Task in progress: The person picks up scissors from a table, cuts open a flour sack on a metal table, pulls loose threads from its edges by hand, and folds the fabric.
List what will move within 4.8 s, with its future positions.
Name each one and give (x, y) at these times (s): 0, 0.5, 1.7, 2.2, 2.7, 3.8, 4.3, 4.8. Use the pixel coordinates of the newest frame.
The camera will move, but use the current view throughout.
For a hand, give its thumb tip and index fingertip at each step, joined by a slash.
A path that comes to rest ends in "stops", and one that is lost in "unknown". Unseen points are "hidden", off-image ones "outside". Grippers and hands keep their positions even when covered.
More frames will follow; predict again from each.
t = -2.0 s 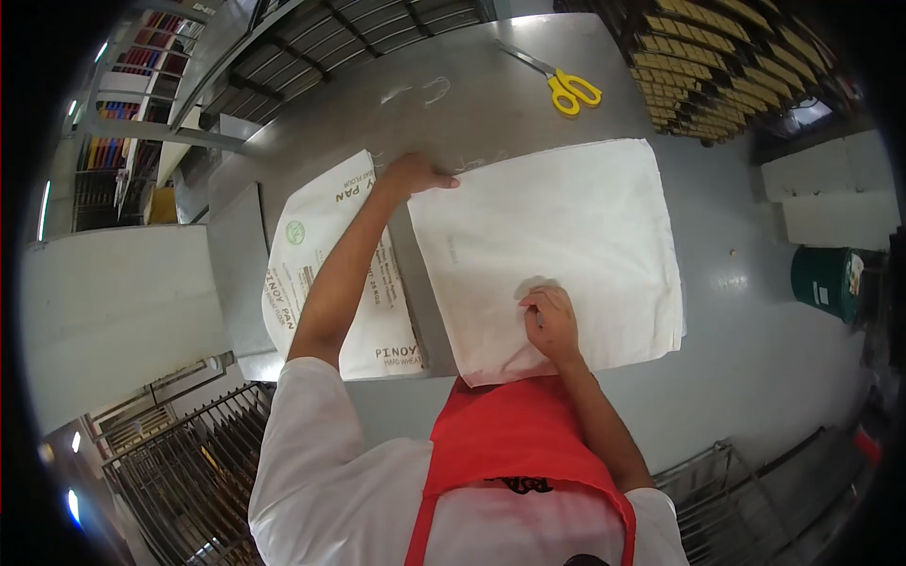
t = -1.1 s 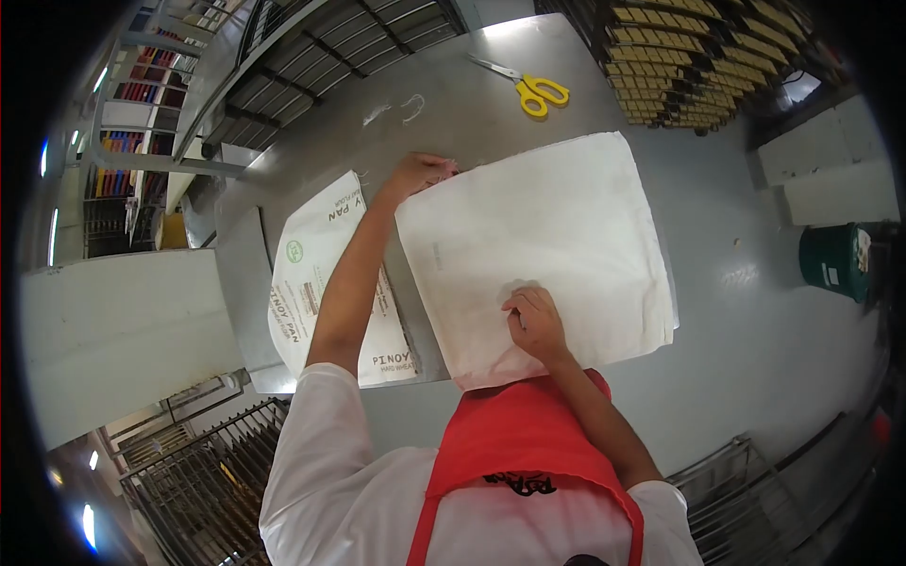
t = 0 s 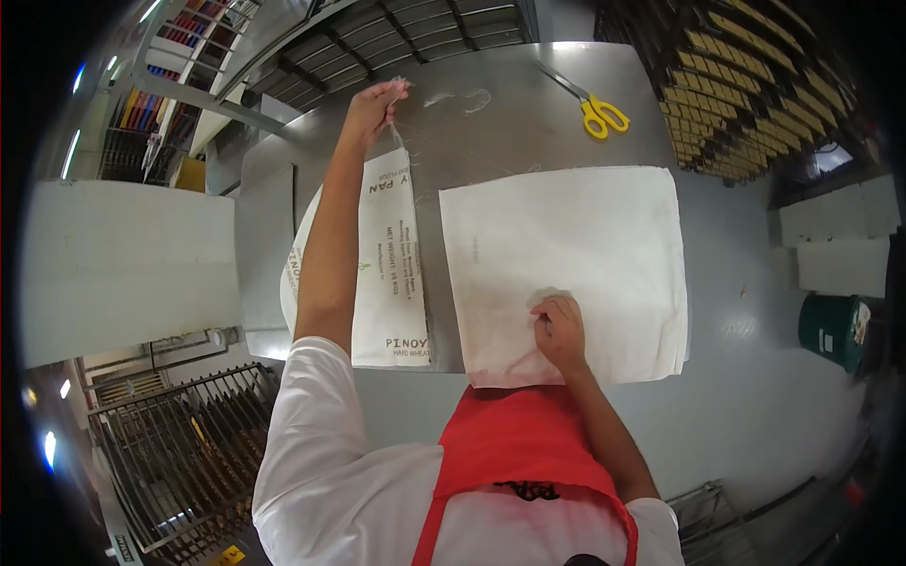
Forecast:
white thread: (395, 125) (360, 56) (479, 102) stops
white thread: hidden hidden hidden hidden hidden hidden (427, 159) (362, 113)
left hand: (398, 83)/(403, 84) outside (464, 146)/(448, 124) (455, 252)/(444, 256) (520, 211)/(499, 184) (516, 173)/(517, 174) (416, 120)/(425, 117) (346, 72)/(354, 70)
right hand: (544, 317)/(539, 313) (543, 316)/(537, 312) (578, 310)/(578, 300) (664, 316)/(684, 306) (600, 310)/(610, 289) (590, 306)/(594, 295) stops

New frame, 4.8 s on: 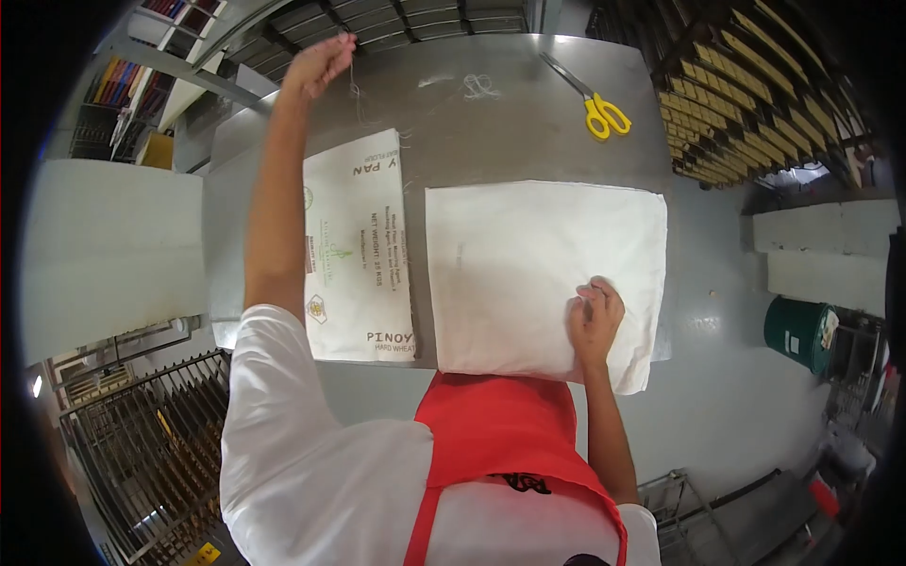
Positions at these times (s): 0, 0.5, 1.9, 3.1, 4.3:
white thread: (354, 88) (361, 25) (444, 91) stops
left hand: (345, 42)/(353, 40) outside (514, 131)/(506, 104) (570, 162)/(567, 165) (596, 187)/(578, 173)
right hand: (582, 303)/(584, 291) (585, 303)/(587, 293) (588, 300)/(591, 291) (593, 304)/(597, 298) (657, 190)/(655, 181)

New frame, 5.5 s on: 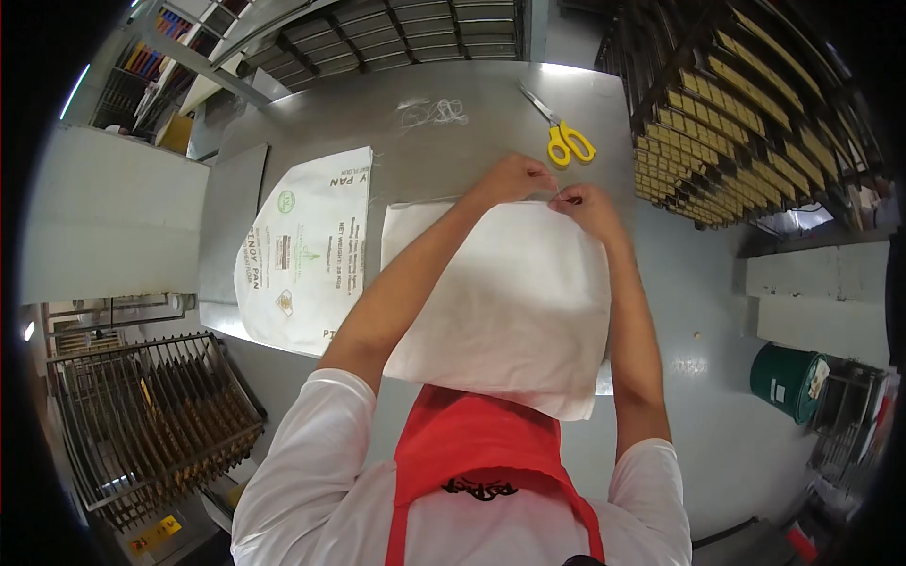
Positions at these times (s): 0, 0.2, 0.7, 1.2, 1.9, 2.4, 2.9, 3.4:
yellow-handled scissors: (559, 130) (559, 130) (559, 130) (555, 131) (625, 194) (552, 315) (546, 265) (552, 234)
white thread: hidden (561, 188) (579, 185) (555, 179) (541, 190) (537, 188) (532, 185) hidden
left hand: (555, 183)/(550, 183) (556, 188)/(551, 187) (580, 201)/(577, 194) (558, 191)/(545, 189) (539, 189)/(530, 185) (535, 179)/(524, 180) (535, 184)/(525, 179) (539, 199)/(532, 194)
right hand: (552, 203)/(557, 203) (568, 197)/(570, 202) (581, 175)/(583, 180) (557, 148)/(575, 140) (637, 212)/(622, 213) (609, 345)/(523, 351) (603, 292)/(511, 295) (604, 267)/(517, 261)

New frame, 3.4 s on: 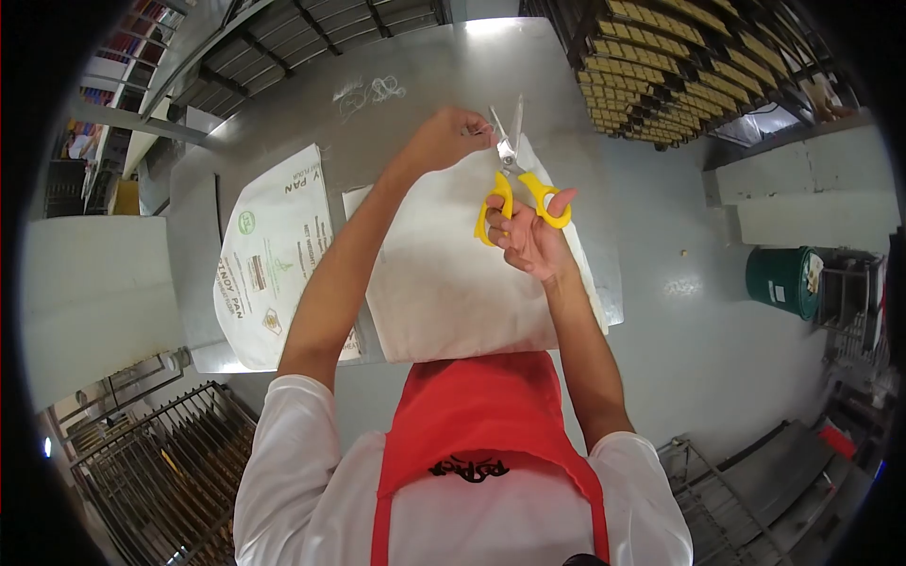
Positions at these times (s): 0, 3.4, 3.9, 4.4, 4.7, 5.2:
yellow-handled scissors: (515, 173) hidden hidden (602, 192) (576, 152) (599, 147)
white thread: hidden hidden hidden (344, 34) (344, 71) (347, 86)

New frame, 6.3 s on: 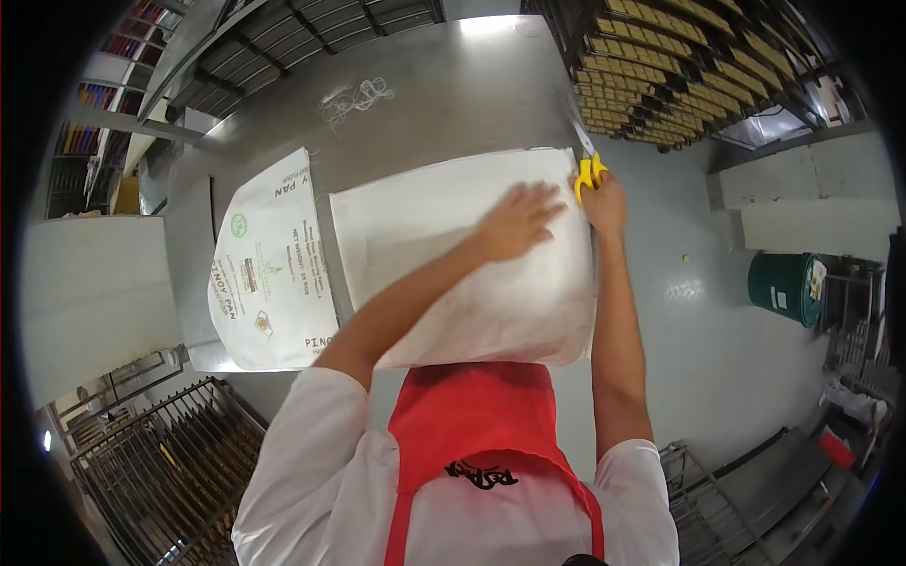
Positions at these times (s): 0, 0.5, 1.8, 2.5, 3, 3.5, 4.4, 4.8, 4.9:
white thread: hidden hidden hidden hidden (443, 135) (431, 153) (423, 144) (432, 149) (431, 148)
left hand: (550, 235)/(563, 206) (546, 231)/(556, 196) (529, 159)/(522, 148) (520, 141)/(522, 140) (441, 96)/(447, 96) (442, 169)/(419, 162) (452, 158)/(447, 156) (437, 144)/(441, 146) (428, 144)/(434, 147)

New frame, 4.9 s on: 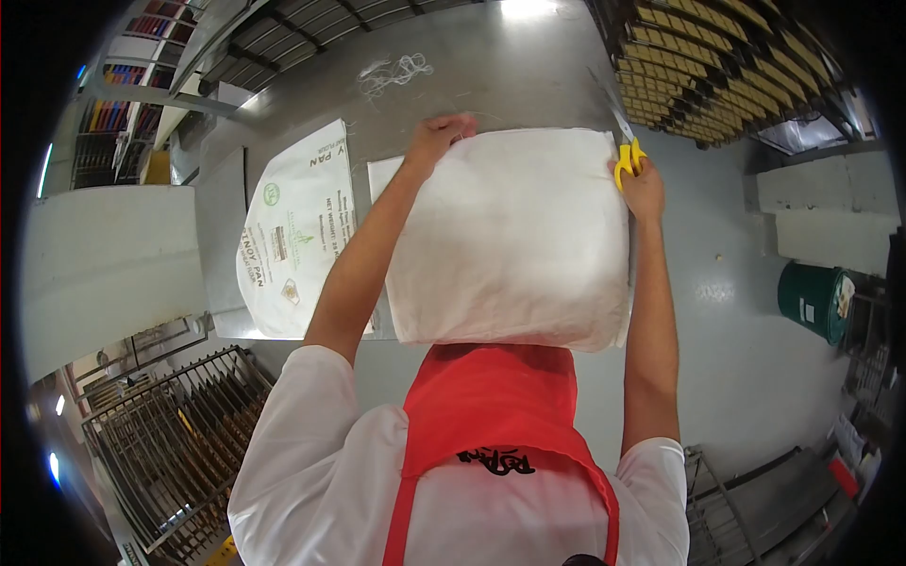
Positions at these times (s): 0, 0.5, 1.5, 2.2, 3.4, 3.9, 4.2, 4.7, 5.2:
yellow-handled scissors: (628, 140) (629, 141) (499, 156) (493, 157) (523, 153) (462, 154) (443, 156) (411, 160) (444, 178)
plain white flour sack: (507, 236) (504, 239) (493, 241) (493, 241) (493, 241) (493, 241) (485, 243) (469, 245) (458, 241)
white thread: (470, 123) (379, 131) (380, 108) (377, 111) (335, 99) (337, 81) (345, 88) (360, 103) hidden
left hand: (467, 119)/(473, 122) (356, 94)/(366, 94) (368, 68)/(381, 71) (371, 68)/(382, 75) (301, 18)/(317, 18) outside unknown
right hand: (614, 163)/(633, 161) (611, 162)/(635, 162) (505, 196)/(531, 177) (507, 190)/(521, 168) (529, 193)/(558, 172) (476, 195)/(493, 168) unknown

